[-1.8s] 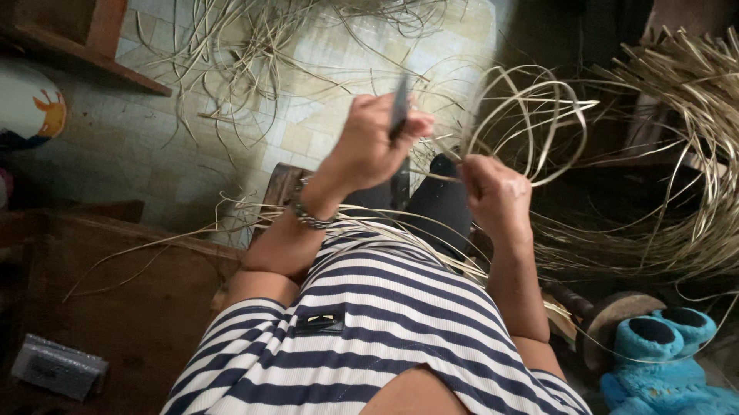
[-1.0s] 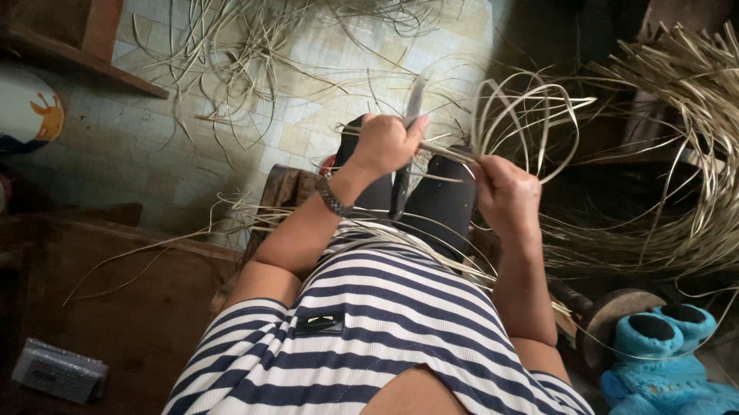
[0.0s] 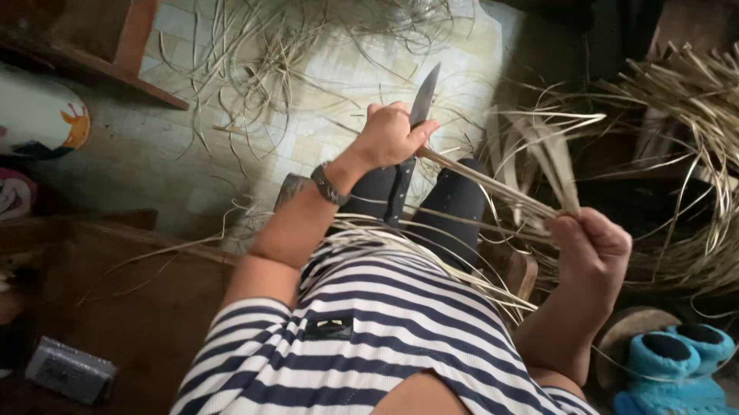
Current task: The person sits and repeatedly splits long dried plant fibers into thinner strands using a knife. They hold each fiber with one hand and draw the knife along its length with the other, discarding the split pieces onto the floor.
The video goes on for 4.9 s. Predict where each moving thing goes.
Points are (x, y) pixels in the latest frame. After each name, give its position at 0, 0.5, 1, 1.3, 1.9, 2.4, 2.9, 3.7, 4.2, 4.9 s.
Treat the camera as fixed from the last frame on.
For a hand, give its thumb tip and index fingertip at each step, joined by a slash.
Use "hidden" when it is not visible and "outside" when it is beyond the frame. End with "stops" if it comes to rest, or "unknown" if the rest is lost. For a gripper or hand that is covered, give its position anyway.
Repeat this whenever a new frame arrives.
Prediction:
black-handled knife: (412, 141) (418, 141) (422, 138) (385, 108) (273, 73) (232, 70) (407, 134) (445, 162) (379, 105) (421, 182)
bunch of long dried fiber strips: (543, 205) (544, 194) (535, 196) (534, 190) (516, 159) (515, 155) (508, 147) (469, 185) (459, 116) (441, 180)
left hand: (437, 127)/(413, 152) (441, 124)/(434, 150) (444, 118)/(430, 150) (399, 88)/(385, 119) (275, 37)/(266, 69) (233, 33)/(223, 59) (428, 126)/(428, 107) (471, 155)/(444, 159) (388, 105)/(404, 105) (446, 165)/(439, 174)
right hand: (558, 218)/(561, 233) (551, 202)/(551, 219) (538, 204)/(544, 227) (574, 222)/(573, 222) (730, 243)/(710, 248) outside (519, 166)/(517, 156) (474, 200)/(476, 208) (488, 179)/(475, 180) (448, 189)/(444, 198)

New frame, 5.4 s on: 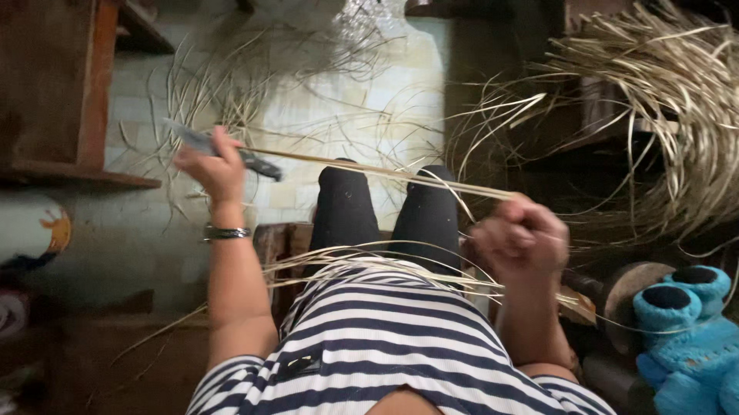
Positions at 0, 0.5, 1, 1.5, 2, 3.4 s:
black-handled knife: (222, 150) (348, 200) (364, 213) (399, 190) (398, 181) (290, 142)
bunch of long dried fiber strips: (375, 171) (382, 179) (389, 178) (408, 200) (413, 193) (490, 133)
left hand: (224, 127)/(208, 139) (366, 177)/(377, 191) (374, 196)/(398, 199) (417, 181)/(398, 198) (418, 175)/(398, 193) (303, 127)/(293, 155)
right hand: (518, 206)/(514, 217) (397, 200)/(405, 202) (406, 196)/(409, 197) (409, 213)/(414, 215) (418, 199)/(415, 200) (642, 180)/(638, 173)

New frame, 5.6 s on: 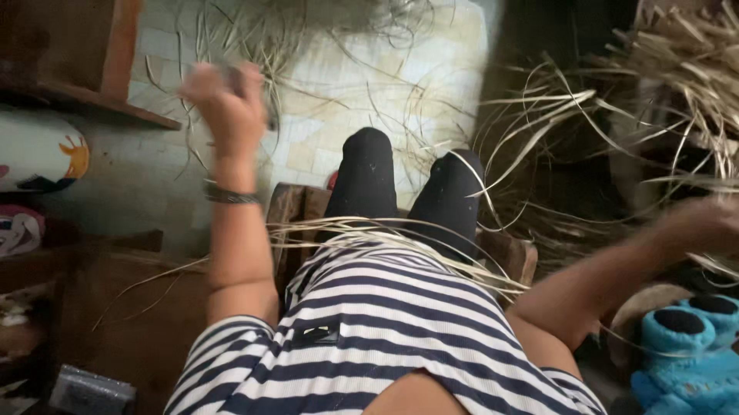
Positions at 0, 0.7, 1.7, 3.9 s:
black-handled knife: (248, 88) (383, 164) (295, 79) (324, 99)
bunch of long dried fiber strips: (577, 115) (422, 118) (448, 133) (533, 112)
left hand: (248, 64)/(250, 76) (410, 166)/(426, 140) (300, 53)/(280, 53) (330, 81)/(312, 97)
right hand: outside/(726, 211) (448, 153)/(435, 165) (572, 201)/(576, 215) (725, 205)/(713, 190)

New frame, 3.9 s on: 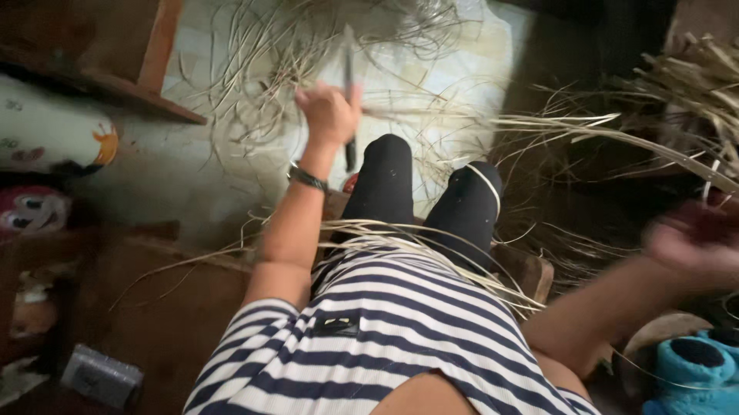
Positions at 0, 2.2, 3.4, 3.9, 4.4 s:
black-handled knife: (350, 101) (205, 104) (82, 219) (175, 151) (319, 159)
bunch of long dried fiber strips: (554, 127) (623, 112) (337, 223) (435, 245) (435, 245)
left hand: (358, 84)/(338, 99) (203, 81)/(204, 113) (29, 229)/(57, 224) (161, 126)/(192, 127) (317, 134)/(339, 162)
right hand: outside (724, 196)/(717, 201) (544, 283)/(540, 292) (594, 303)/(622, 294) (662, 199)/(682, 200)

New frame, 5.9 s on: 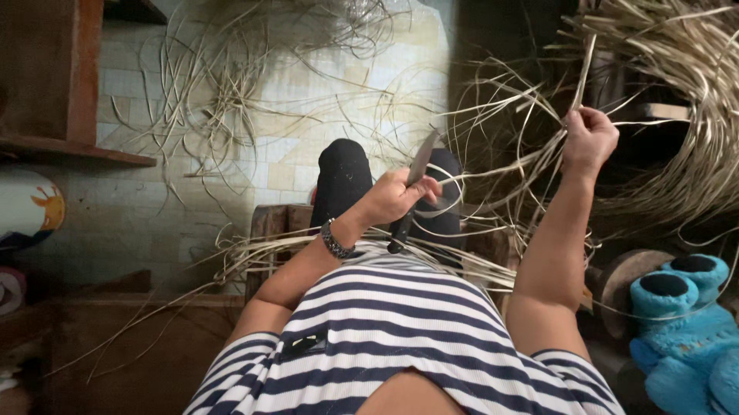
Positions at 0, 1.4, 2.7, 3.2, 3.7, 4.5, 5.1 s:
black-handled knife: (413, 188) (351, 160) (351, 155) (375, 171) (384, 181) (286, 110) (204, 99)
bunch of long dried fiber strips: (554, 144) (394, 161) (400, 152) (405, 118) (397, 184) (408, 172) (445, 78)
left hand: (432, 182)/(440, 193) (329, 118)/(364, 147) (362, 141)/(394, 134) (393, 170)/(388, 172) (402, 178)/(382, 190) (310, 93)/(274, 90) (223, 75)/(216, 79)
right hand: (572, 109)/(573, 109) (410, 179)/(408, 172) (414, 166)/(403, 169) (430, 152)/(427, 159) (400, 208)/(404, 206) (500, 248)/(505, 252) (477, 152)/(484, 165)

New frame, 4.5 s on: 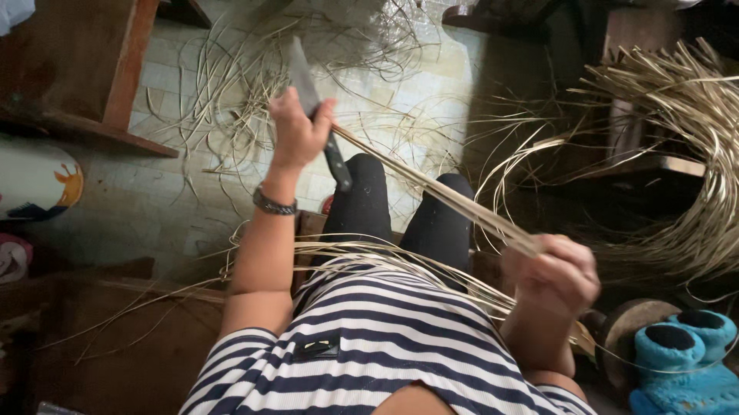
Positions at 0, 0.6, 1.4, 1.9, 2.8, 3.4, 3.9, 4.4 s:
black-handled knife: (320, 115) (248, 95) (385, 172) (341, 118) (231, 136) (405, 197) (316, 128) (314, 128)
bunch of long dried fiber strips: (433, 187) (480, 102) (425, 184) (454, 164) (569, 149) (417, 213) (489, 190) (571, 157)
left hand: (346, 103)/(312, 95) (270, 75)/(261, 78) (415, 161)/(402, 171) (355, 98)/(346, 101) (223, 106)/(198, 109) (426, 197)/(404, 198) (323, 108)/(319, 123) (322, 112)/(308, 125)
right hand: (519, 270)/(523, 276) (502, 176)/(508, 189) (444, 196)/(447, 209) (563, 217)/(570, 231) (697, 223)/(680, 229) (423, 228)/(419, 232) (712, 289)/(682, 307) outside/(738, 232)

